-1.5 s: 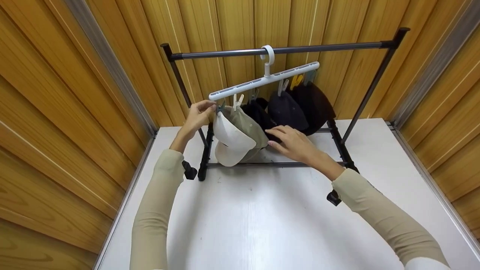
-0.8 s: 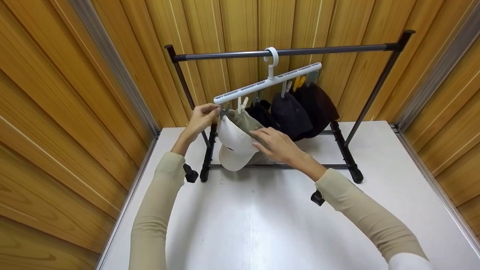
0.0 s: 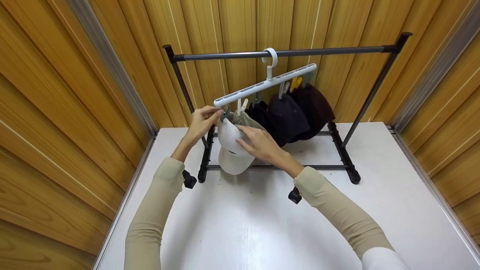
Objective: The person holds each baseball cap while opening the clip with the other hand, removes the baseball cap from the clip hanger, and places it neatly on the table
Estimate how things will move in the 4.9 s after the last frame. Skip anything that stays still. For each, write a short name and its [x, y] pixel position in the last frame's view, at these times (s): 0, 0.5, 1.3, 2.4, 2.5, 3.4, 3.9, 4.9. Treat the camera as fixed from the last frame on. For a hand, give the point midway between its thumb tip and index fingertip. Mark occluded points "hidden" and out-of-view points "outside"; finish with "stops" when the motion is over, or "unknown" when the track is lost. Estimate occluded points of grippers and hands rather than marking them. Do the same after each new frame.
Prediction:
white baseball cap: [233, 148] [232, 150] [232, 154] [236, 164] [237, 166] [239, 171] [241, 177] [262, 172]
left hand: [226, 114] [228, 112] [224, 111] [224, 112] [224, 111] [225, 108] [223, 110] [215, 120]
right hand: [240, 136] [233, 134] [233, 139] [235, 146] [235, 146] [239, 151] [240, 155] [260, 147]

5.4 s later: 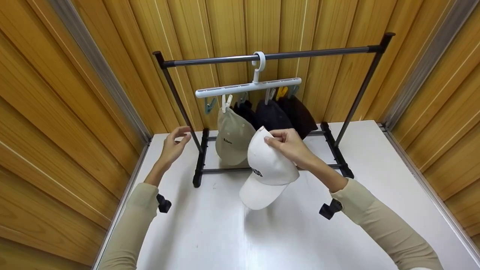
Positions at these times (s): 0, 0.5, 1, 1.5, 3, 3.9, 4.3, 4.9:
white baseball cap: [269, 167] [280, 167] [296, 167] [311, 171] [335, 174] [348, 176] stops
left hand: [194, 134] [191, 141] [191, 144] [184, 149] [188, 161] [190, 170] unknown
right hand: [268, 140] [283, 140] [301, 142] [320, 146] [349, 160] [369, 166] [375, 168] [379, 166]

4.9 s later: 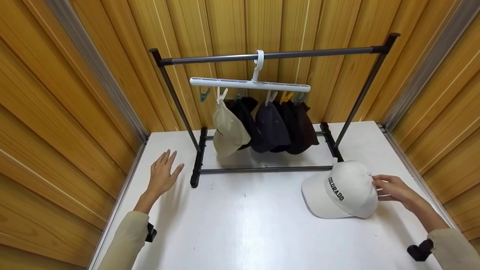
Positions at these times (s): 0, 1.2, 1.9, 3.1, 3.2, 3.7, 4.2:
right hand: [377, 184] [368, 163] [349, 159] [317, 158] [314, 159] [307, 155] [309, 147]

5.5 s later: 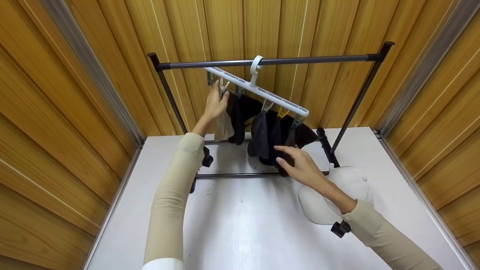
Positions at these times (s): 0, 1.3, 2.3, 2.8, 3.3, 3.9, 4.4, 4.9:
khaki baseball cap: [223, 124] [223, 124] [223, 124] [229, 145] [228, 149] [230, 152] [231, 153] [232, 156]
left hand: [227, 88] [223, 95] [224, 101] [227, 104] [228, 106] [234, 108] stops
right hand: [280, 155] [268, 154] [257, 140] [247, 133] [239, 129] [234, 130] stops

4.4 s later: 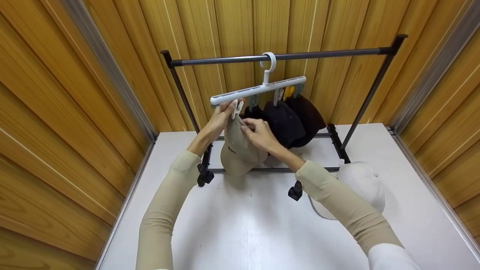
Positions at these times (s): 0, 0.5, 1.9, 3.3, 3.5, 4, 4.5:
khaki baseball cap: [241, 148] [242, 151] [252, 164] [267, 166] [270, 165] [277, 167] [290, 168]
left hand: [243, 103] [242, 102] [242, 105] [219, 110] [217, 116] [209, 127] [201, 133]
right hand: [243, 127] [244, 128] [251, 138] [269, 138] [275, 138] [282, 139] [293, 140]

